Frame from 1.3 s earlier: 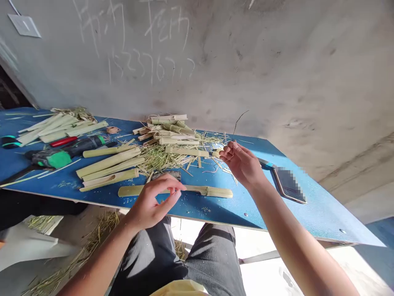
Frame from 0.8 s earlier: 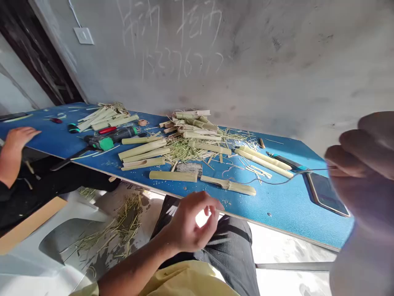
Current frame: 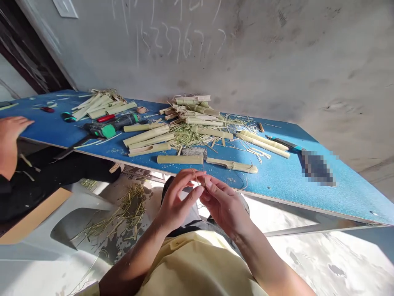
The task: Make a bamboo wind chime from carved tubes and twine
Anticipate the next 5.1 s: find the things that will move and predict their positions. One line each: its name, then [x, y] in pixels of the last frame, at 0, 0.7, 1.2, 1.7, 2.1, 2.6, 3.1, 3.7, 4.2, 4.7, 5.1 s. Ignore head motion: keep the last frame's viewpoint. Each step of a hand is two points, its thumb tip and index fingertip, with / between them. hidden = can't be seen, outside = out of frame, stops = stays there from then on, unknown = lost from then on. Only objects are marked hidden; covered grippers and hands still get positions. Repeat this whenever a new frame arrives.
length of thin twine: [201, 176] [217, 188] [193, 171] [219, 186] [236, 188] [222, 189] [216, 185] [219, 189] [214, 189] [213, 192] [210, 193]
carved bamboo tube with holes: [180, 160] [180, 160] [180, 160] [180, 160] [181, 160] [171, 162] [180, 160] [190, 175] [185, 176] [200, 161] [205, 162]
left hand: [200, 187]/[204, 176] [189, 184]/[192, 169] [194, 176]/[202, 176] [179, 166]/[186, 167] [197, 163]/[196, 155] [168, 130]/[179, 135] [178, 135]/[183, 139] [184, 150]/[190, 152] [180, 151]/[186, 153] [215, 162]/[204, 155] [219, 167]/[206, 155]
right hand: [204, 181]/[197, 186] [200, 176]/[196, 182] [195, 181]/[189, 184] [217, 173]/[214, 180] [242, 167]/[242, 181] [212, 161]/[206, 160] [216, 158]/[212, 156] [221, 169]/[216, 166] [214, 169]/[206, 167] [222, 168]/[216, 166] [224, 167]/[218, 170]

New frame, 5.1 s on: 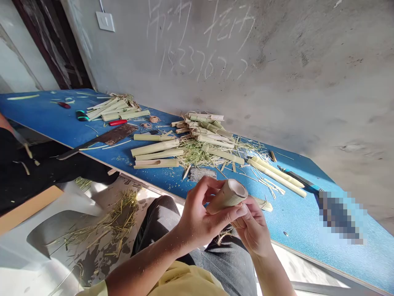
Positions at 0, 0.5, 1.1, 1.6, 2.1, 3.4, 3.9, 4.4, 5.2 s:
length of thin twine: [222, 236] [235, 215] [237, 237] hidden hidden hidden hidden hidden hidden
carved bamboo tube with holes: [224, 198] [214, 196] [210, 199] [248, 213] [242, 212] [238, 209] [236, 206] [233, 212] [239, 207]
left hand: [243, 211]/[227, 192] [224, 196]/[218, 185] [221, 198]/[211, 187] [264, 223]/[251, 209] [256, 221]/[245, 210] [246, 214]/[243, 199] [244, 210]/[239, 194] [242, 221]/[238, 200] [243, 210]/[241, 197]
right hand: [243, 205]/[234, 206] [242, 206]/[233, 204] [240, 215]/[234, 213] [256, 214]/[244, 213] [253, 216]/[247, 218] unknown

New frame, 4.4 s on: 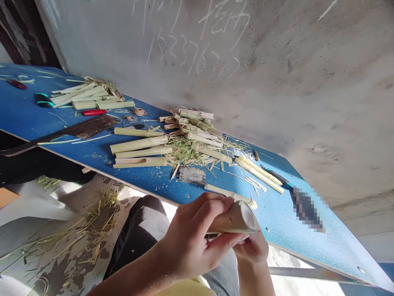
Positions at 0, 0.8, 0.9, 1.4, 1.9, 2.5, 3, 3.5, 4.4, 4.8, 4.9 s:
length of thin twine: hidden hidden hidden hidden [222, 232] [193, 199] [175, 234] [182, 225] [195, 210] [191, 208] [190, 208]
carved bamboo tube with holes: [229, 220] [233, 213] [238, 213] [236, 220] [192, 196] [176, 199] [157, 226] [136, 208] [157, 187] [153, 204] [153, 205]
left hand: [237, 229]/[234, 207] [237, 216]/[236, 202] [239, 216]/[238, 202] [234, 226]/[236, 212] [212, 195]/[202, 193] [184, 203]/[185, 204] [163, 239]/[163, 237] [144, 171]/[156, 173] [169, 187]/[163, 179] [166, 186]/[171, 179] [165, 186]/[171, 179]
right hand: [240, 219]/[227, 224] [234, 210]/[233, 220] [235, 209]/[239, 224] [237, 217]/[234, 224] [233, 203]/[229, 205] [199, 202]/[193, 205] [185, 230]/[182, 241] unknown

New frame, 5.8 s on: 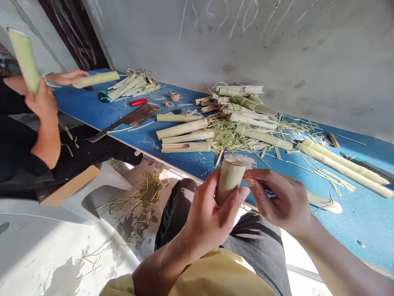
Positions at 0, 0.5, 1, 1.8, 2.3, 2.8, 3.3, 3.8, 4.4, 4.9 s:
length of thin twine: [252, 207] [260, 193] [253, 202] [235, 146] [206, 144] [235, 169] [216, 166] [215, 172] [224, 198] [219, 195]
carved bamboo tube with holes: [228, 186] [235, 188] [237, 196] [249, 186] [240, 189] [253, 188] [243, 190] [223, 201] [218, 202] [225, 215]
left hand: [247, 189]/[238, 190] [252, 195]/[248, 181] [244, 171]/[251, 158] [208, 94]/[207, 111] [142, 117]/[158, 124] [226, 166]/[230, 171] [239, 175]/[242, 158] [217, 173]/[223, 180] [215, 192]/[222, 189] [217, 197]/[222, 203]
right hand: [248, 179]/[244, 180] [253, 181]/[249, 183] [251, 175]/[242, 165] [268, 164]/[249, 158] [258, 164]/[245, 160] [275, 171]/[258, 162] [252, 182]/[241, 169] [225, 201]/[225, 179] [217, 209]/[229, 206] [219, 210]/[225, 200]

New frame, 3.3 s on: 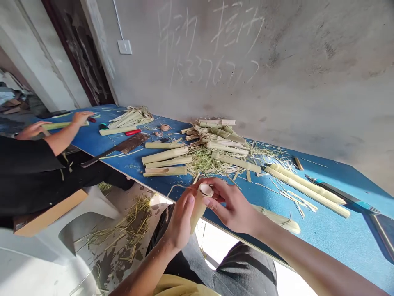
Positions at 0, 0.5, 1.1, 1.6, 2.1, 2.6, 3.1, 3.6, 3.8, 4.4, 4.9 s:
length of thin twine: [179, 187] [183, 193] [192, 218] [188, 216] [187, 209] [192, 210] [192, 216] [191, 213] [191, 210] [192, 214] [192, 215]
carved bamboo tube with holes: [198, 207] [187, 220] [187, 222] [192, 235] [189, 227] [185, 228] [187, 231] [192, 231] [193, 232] [188, 236] [187, 240]
left hand: [194, 194]/[202, 180] [181, 193]/[190, 201] [182, 212]/[192, 210] [186, 217]/[191, 224] [189, 220]/[193, 230] [188, 221]/[197, 218] [187, 228]/[197, 224] [186, 223]/[193, 221] [189, 217]/[195, 226] [188, 216]/[195, 235] [185, 219]/[188, 233]
right hand: [201, 199]/[199, 189] [190, 220]/[194, 199] [187, 231]/[198, 227] [187, 231]/[193, 221] [192, 222]/[192, 213] [195, 201]/[200, 206] [189, 222]/[187, 216] [194, 215]/[192, 215] stops

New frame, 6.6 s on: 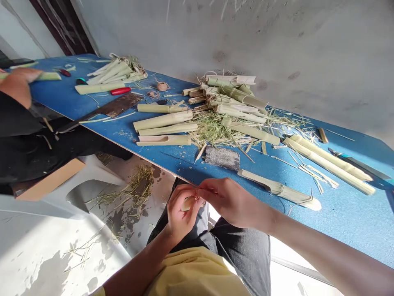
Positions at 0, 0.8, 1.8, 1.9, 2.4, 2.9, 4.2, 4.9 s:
length of thin twine: [197, 196] [195, 195] [193, 199] [196, 198] [201, 195] [202, 203] [206, 230] [202, 229]
carved bamboo tube with holes: [188, 205] [197, 202] [187, 200] [189, 202] [196, 203] [196, 200] [206, 212] [204, 213]
left hand: [199, 197]/[199, 196] [190, 197]/[198, 200] [177, 194]/[184, 194] [176, 192]/[184, 196] [184, 187]/[192, 195] [185, 185]/[190, 193] [206, 214]/[208, 203] [197, 206]/[199, 206]
right hand: [198, 193]/[199, 203] [200, 198]/[199, 200] [199, 201]/[201, 203] [200, 201]/[202, 205] [207, 205]/[203, 200] [208, 208]/[205, 205] [211, 217]/[207, 209] [207, 220]/[205, 207]

